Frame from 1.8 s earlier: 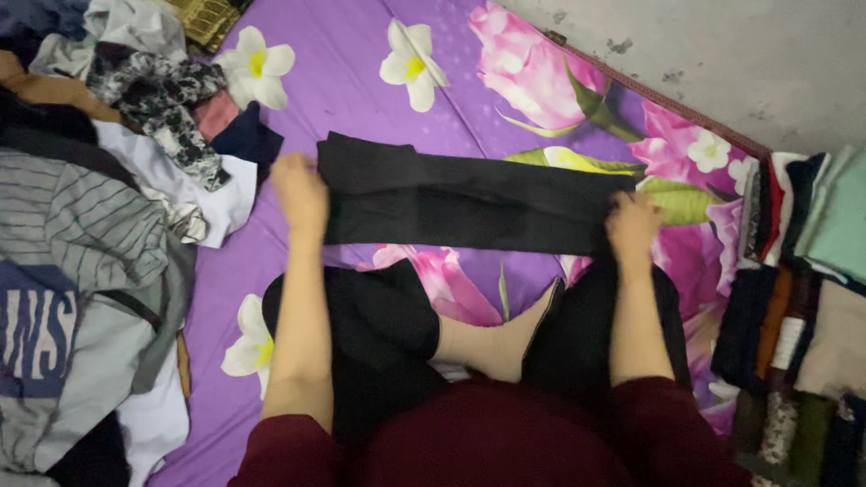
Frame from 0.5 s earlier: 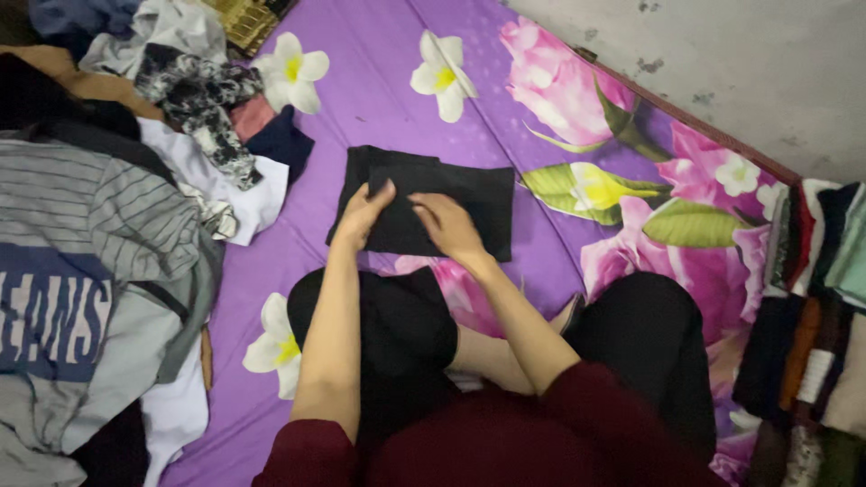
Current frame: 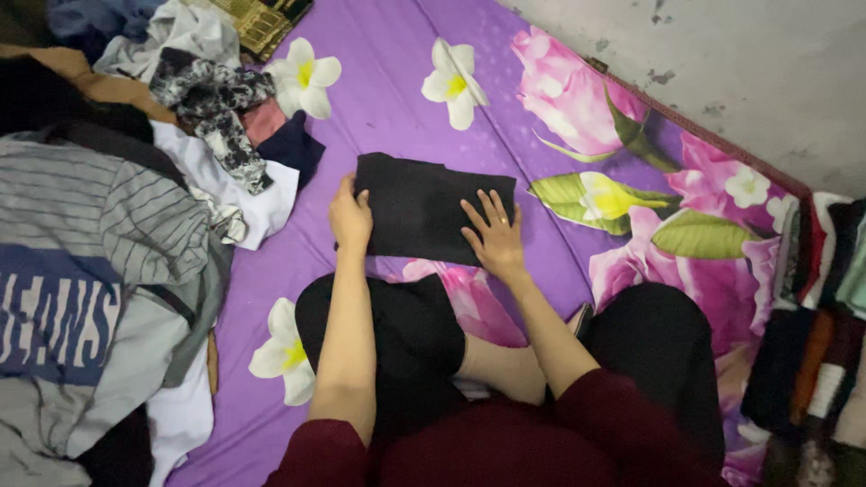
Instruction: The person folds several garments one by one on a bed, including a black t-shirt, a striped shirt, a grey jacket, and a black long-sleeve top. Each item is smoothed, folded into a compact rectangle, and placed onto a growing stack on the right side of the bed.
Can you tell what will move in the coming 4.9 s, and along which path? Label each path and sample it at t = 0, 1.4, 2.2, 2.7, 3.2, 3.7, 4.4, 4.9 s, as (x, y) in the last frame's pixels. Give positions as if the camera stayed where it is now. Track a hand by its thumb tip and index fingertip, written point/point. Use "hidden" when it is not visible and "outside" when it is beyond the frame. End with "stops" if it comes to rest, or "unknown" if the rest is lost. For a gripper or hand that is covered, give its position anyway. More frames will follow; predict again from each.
black t-shirt with blue print: (430, 210) (375, 211) (509, 268) (663, 271) (862, 317) outside outside outside
left hand: (363, 192)/(352, 175) (442, 213)/(425, 195) (492, 257)/(529, 247) (621, 305)/(621, 279) (850, 301)/(853, 264) outside outside outside
right hand: (461, 228)/(461, 198) (446, 240)/(450, 216) (631, 254)/(578, 231) (816, 310)/(801, 275) outside outside outside outside

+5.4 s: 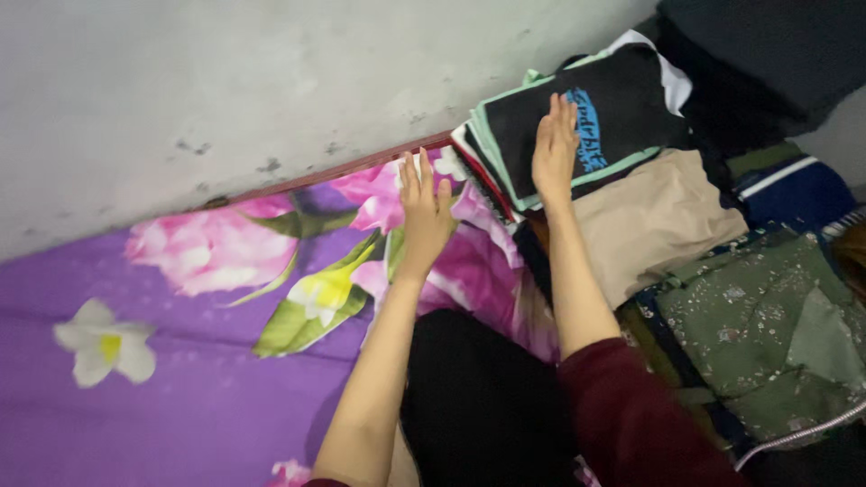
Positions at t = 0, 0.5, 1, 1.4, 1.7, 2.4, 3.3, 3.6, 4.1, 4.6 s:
grey striped t-shirt with navy lettered band: outside outside outside outside outside outside outside outside outside (289, 338)
left hand: (448, 186)/(422, 153) (237, 326)/(194, 307) outside outside outside outside (136, 449)/(114, 431) (143, 449)/(113, 444) (145, 404)/(138, 405) (280, 225)/(274, 213)
right hand: (546, 120)/(554, 98) (325, 234)/(328, 199) (85, 432)/(83, 393) outside outside (47, 422)/(32, 439) (286, 347)/(275, 328) (299, 348)/(293, 336) (319, 313)/(317, 300) (471, 192)/(479, 179)

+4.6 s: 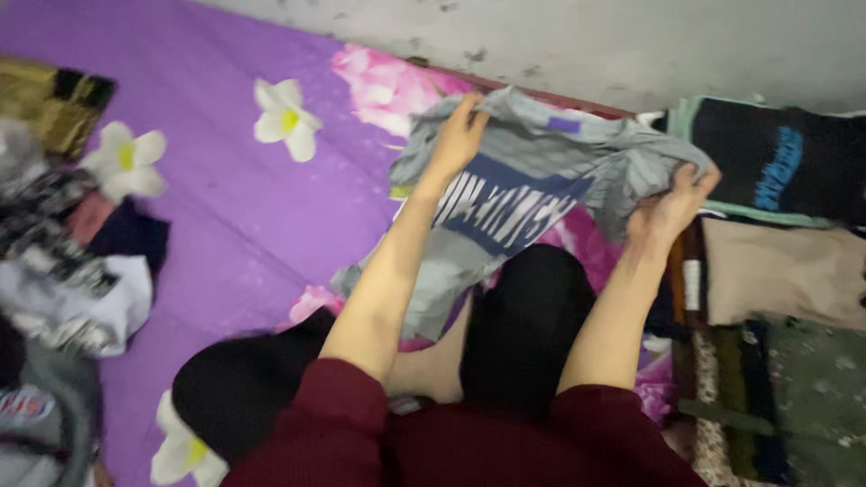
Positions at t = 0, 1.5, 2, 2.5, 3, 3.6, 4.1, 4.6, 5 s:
grey striped t-shirt with navy lettered band: (507, 196) (305, 246) (308, 241) (333, 211) (331, 213) (330, 189) (318, 196) (346, 224) (348, 238)
left hand: (484, 113)/(483, 100) (193, 204)/(178, 174) (322, 206)/(322, 168) (284, 168)/(284, 158) (295, 168)/(279, 159) (295, 151)/(275, 124) (362, 276)/(350, 240) (309, 311)/(312, 277) (291, 314)/(286, 306)
right hand: (680, 163)/(692, 156) (241, 335)/(233, 326) (450, 204)/(447, 195) (498, 154)/(502, 149) (454, 158)/(454, 164) (477, 110)/(475, 109) (448, 190)/(456, 181) (516, 219)/(512, 214) (512, 236)/(505, 223)

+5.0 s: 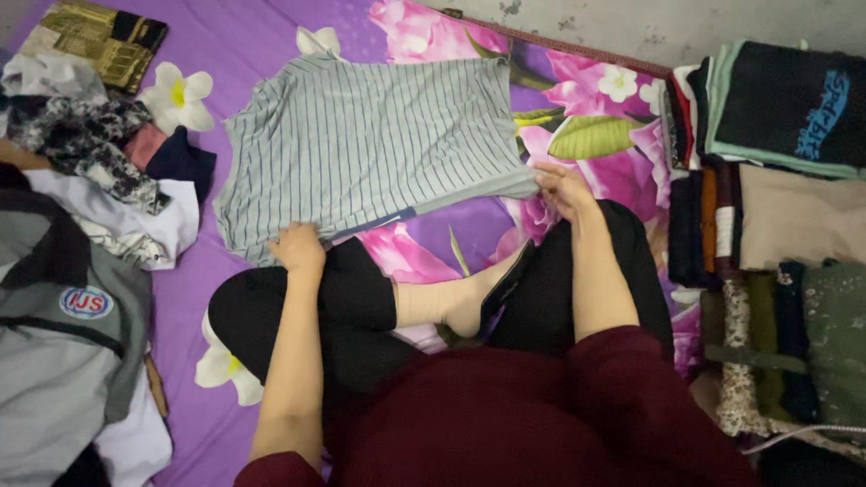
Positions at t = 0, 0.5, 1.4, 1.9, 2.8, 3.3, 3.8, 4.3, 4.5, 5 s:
grey striped t-shirt with navy lettered band: (368, 152) (369, 161) (377, 158) (379, 161) (366, 131) (366, 131) (373, 149) (386, 173) (383, 172) (377, 155)
left hand: (313, 235)/(309, 228) (305, 246)/(298, 241) (297, 246)/(298, 224) (269, 254)/(271, 250) (239, 122)/(226, 103) (245, 174)/(236, 177) (255, 225)/(250, 224) (257, 273)/(245, 265) (247, 267)/(236, 260) (290, 166)/(283, 165)
right hand: (530, 176)/(524, 165) (517, 220)/(522, 219) (526, 237)/(533, 234) (553, 243)/(553, 237) (511, 113)/(509, 111) (516, 146)/(518, 153) (526, 146)/(543, 148) (538, 174)/(550, 176) (536, 172)/(549, 162) (287, 146)/(291, 143)

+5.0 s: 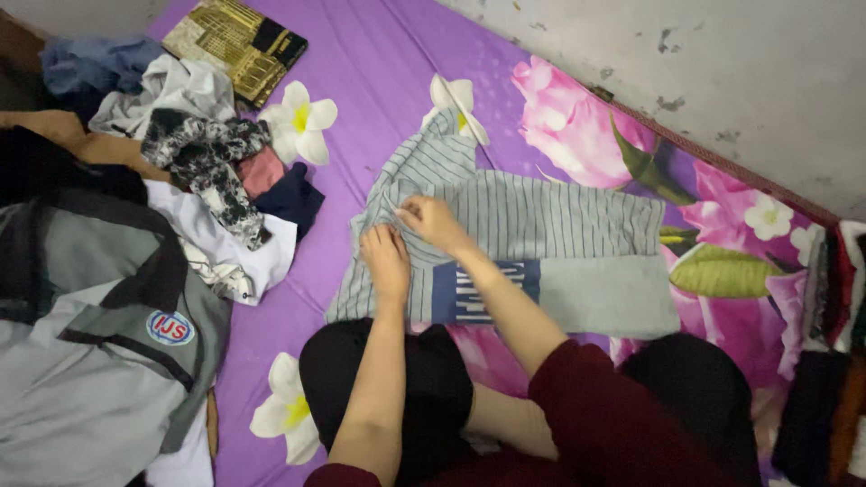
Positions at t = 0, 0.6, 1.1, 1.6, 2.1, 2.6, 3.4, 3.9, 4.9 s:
grey striped t-shirt with navy lettered band: (494, 246) (491, 255) (493, 252) (491, 246) (494, 254) (500, 254) (488, 254) (501, 250) (495, 276)
left hand: (399, 233)/(391, 230) (407, 236)/(389, 210) (423, 241)/(414, 222) (392, 197)/(386, 173) (401, 205)/(405, 223) (385, 241)/(370, 222) (357, 188)/(352, 185) (386, 163)/(379, 157) (351, 271)/(349, 262)
right hand: (402, 212)/(406, 208) (419, 225)/(418, 206) (496, 249)/(498, 240) (588, 240)/(591, 224) (438, 216)/(439, 211) (445, 289)/(423, 279) (635, 230)/(626, 206) (653, 195)/(654, 193) (661, 280)/(660, 274)

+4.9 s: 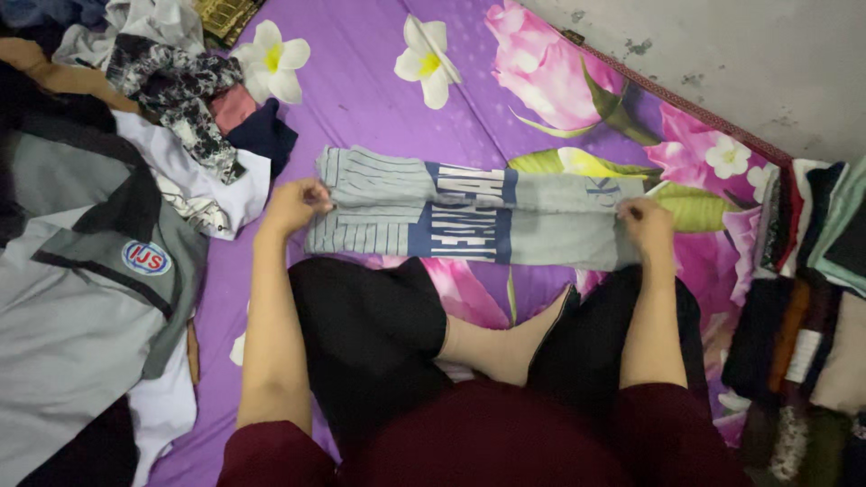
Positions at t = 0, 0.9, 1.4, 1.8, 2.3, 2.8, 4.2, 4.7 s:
grey striped t-shirt with navy lettered band: (467, 211) (478, 213) (420, 202) (398, 200) (396, 198) (391, 201) (705, 303) (820, 328)
left hand: (326, 208)/(324, 199) (395, 198)/(390, 187) (338, 167)/(370, 177) (337, 192)/(324, 179) (387, 187)/(376, 159) (365, 185)/(342, 167) (620, 249)/(660, 265) (758, 277)/(767, 290)
right hand: (622, 211)/(622, 206) (614, 209)/(635, 209) (395, 180)/(403, 165) (424, 202)/(423, 179) (439, 195)/(441, 171) (449, 192)/(455, 185) (769, 302)/(749, 273) outside

